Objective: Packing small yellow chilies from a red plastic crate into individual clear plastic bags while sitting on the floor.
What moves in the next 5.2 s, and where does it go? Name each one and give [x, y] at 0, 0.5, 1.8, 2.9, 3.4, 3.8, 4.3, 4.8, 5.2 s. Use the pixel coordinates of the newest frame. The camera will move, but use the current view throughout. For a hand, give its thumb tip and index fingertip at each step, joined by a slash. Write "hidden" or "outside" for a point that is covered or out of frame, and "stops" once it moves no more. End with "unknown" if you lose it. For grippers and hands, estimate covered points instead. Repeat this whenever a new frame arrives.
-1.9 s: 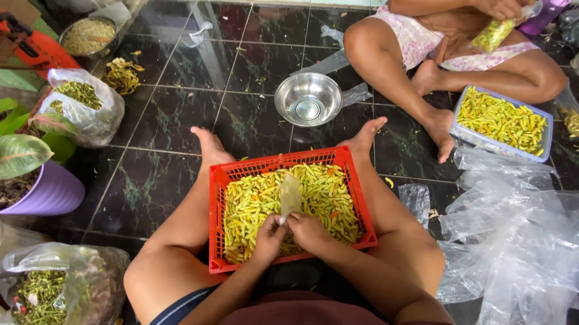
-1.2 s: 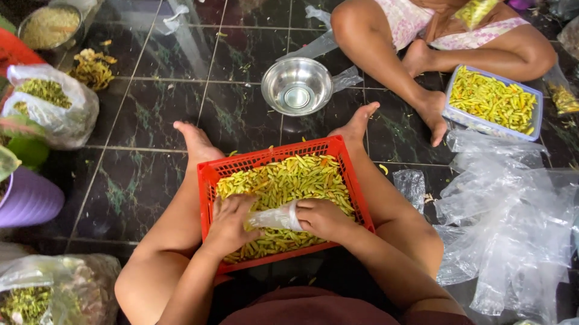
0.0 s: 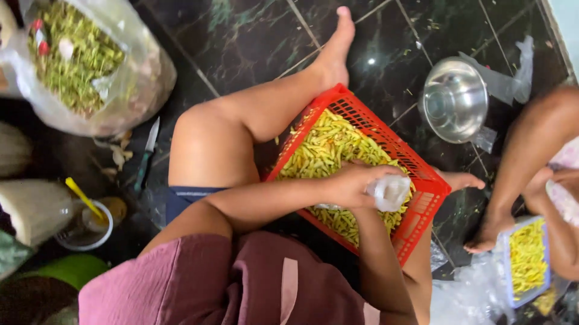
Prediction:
small clear plastic bag: [390, 192] [375, 172] [368, 184] [366, 179] [370, 182] [379, 181] [381, 180] [376, 178] [376, 179]
handful of yellow chilies: hidden [400, 191] [387, 182] hidden hidden hidden hidden hidden hidden
handful of yellow chilies: hidden hidden hidden hidden [398, 195] [418, 180] [401, 183] [396, 175] [378, 180]
left hand: [382, 205]/[398, 172] [375, 189]/[385, 156] [372, 201]/[393, 158] [370, 199]/[383, 148] [365, 196]/[384, 152] [370, 194]/[388, 149] [372, 197]/[395, 145] [372, 193]/[392, 139] [374, 195]/[399, 139]
right hand: [332, 188]/[349, 164] [386, 190]/[396, 185] [431, 216]/[420, 192] [325, 203]/[342, 177] [385, 200]/[395, 182] [420, 183]/[441, 164] [446, 191]/[448, 171] [447, 201]/[460, 169] [435, 219]/[431, 168]

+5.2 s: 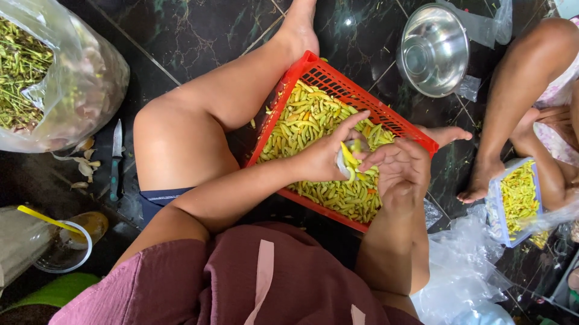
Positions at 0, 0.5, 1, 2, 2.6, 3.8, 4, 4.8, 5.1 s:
small clear plastic bag: [349, 157] [345, 158] [345, 152] [348, 154] [346, 159] [350, 159] [353, 169] [362, 169] [371, 163]
handful of yellow chilies: hidden hidden hidden [381, 162] [353, 155] hidden hidden hidden hidden
left hand: [349, 173]/[367, 111] [344, 170]/[362, 111] [347, 168]/[355, 103] [342, 176]/[363, 119] [343, 178]/[363, 124] [338, 173]/[357, 124] [336, 173]/[358, 127] [337, 166]/[355, 157] [336, 160]/[350, 159]
right hand: [411, 191]/[402, 138] [370, 162]/[371, 144] [309, 181]/[328, 153] [373, 166]/[377, 154] [360, 165]/[362, 145] [354, 158]/[360, 152] [368, 177]/[383, 146] [350, 186]/[381, 142] [440, 164]/[445, 179]

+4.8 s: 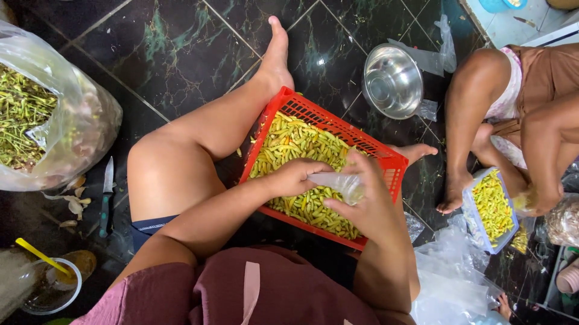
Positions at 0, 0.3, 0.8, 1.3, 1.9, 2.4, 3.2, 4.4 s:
small clear plastic bag: [338, 183] [347, 178] [360, 172] [326, 169] [321, 170] [327, 155] [318, 163] [308, 195]
left hand: [317, 183]/[332, 174] [316, 179]/[328, 176] [316, 180]/[320, 180] [313, 147]/[309, 147] [315, 171]/[325, 163] [311, 168]/[319, 165] [316, 176]/[315, 151] [323, 179]/[334, 180]
right hand: [328, 199]/[349, 157] [400, 170]/[406, 183] [316, 193]/[291, 175] [343, 195]/[333, 199] [331, 179]/[325, 175] [311, 172]/[317, 171] [325, 170]/[326, 168] [340, 177]/[340, 177]

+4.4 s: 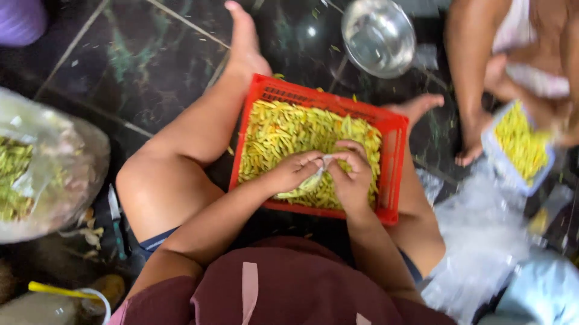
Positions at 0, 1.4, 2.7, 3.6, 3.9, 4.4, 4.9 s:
small clear plastic bag: [309, 178] [456, 176] stops
small clear plastic bag: hidden hidden [323, 135] [318, 131] [319, 137] [305, 139] [312, 147]
left hand: [315, 162]/[327, 160] [317, 172]/[318, 159] [324, 173]/[321, 151] [304, 148]/[309, 145] [309, 151]/[313, 147] [299, 142]/[298, 136] [316, 161]/[319, 150]
right hand: [330, 158]/[330, 157] [416, 212]/[424, 218] [329, 147]/[328, 141] [308, 158]/[311, 157] [323, 148]/[321, 145] [321, 147]/[329, 135] [316, 154]/[315, 154]

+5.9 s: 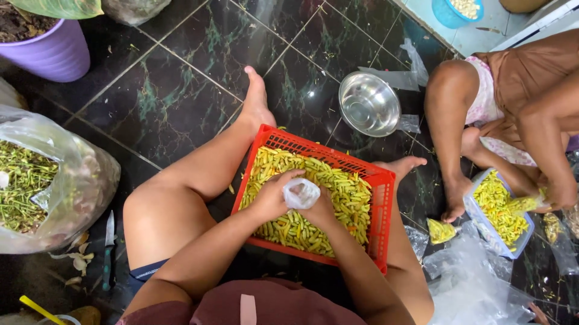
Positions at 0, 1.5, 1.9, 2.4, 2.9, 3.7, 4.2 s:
handful of yellow chilies: hidden [326, 173] [321, 177] [330, 177] [312, 186] [302, 198] [301, 194]
left hand: [302, 202]/[305, 171] [309, 208]/[304, 178] [307, 207]/[307, 178] [309, 209]/[309, 177] [307, 207]/[310, 177] [304, 215]/[309, 175] [305, 211]/[306, 174]
right hand: [291, 206]/[303, 186] [327, 183]/[335, 166] [343, 178]/[343, 160] [354, 155]/[354, 147] [324, 169]/[320, 162] [310, 195]/[307, 183] [309, 191]/[308, 180]

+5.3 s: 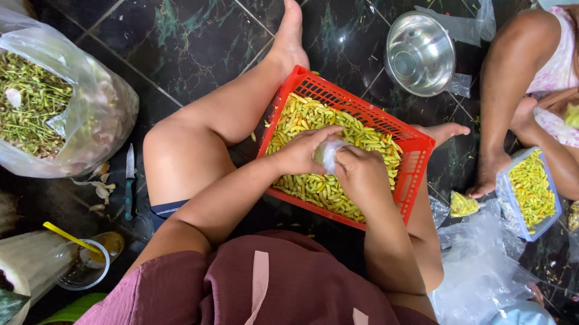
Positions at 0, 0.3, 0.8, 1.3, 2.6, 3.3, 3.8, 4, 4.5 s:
small clear plastic bag: [331, 154] [328, 149] [322, 138] [325, 143] [325, 145] [325, 141] [326, 149] [329, 142] [328, 144]
handful of yellow chilies: hidden hidden hidden [331, 165] [332, 148] [329, 142] [329, 148] hidden hidden
handful of yellow chilies: hidden hidden hidden hidden hidden hidden hidden [365, 156] [342, 141]
left hand: [326, 170]/[342, 128] [329, 165]/[338, 143] [331, 157]/[330, 130] [332, 159]/[331, 131] [332, 165]/[339, 119] [334, 161]/[334, 113] [331, 169]/[337, 122] [332, 161]/[338, 115] [336, 161]/[337, 111]
right hand: [337, 164]/[338, 163] [353, 145]/[354, 136] [305, 181]/[321, 148] [322, 176]/[328, 162] [361, 134]/[359, 122] [308, 175]/[316, 150] [321, 174]/[328, 157] [355, 160]/[358, 144] [344, 156]/[338, 134]

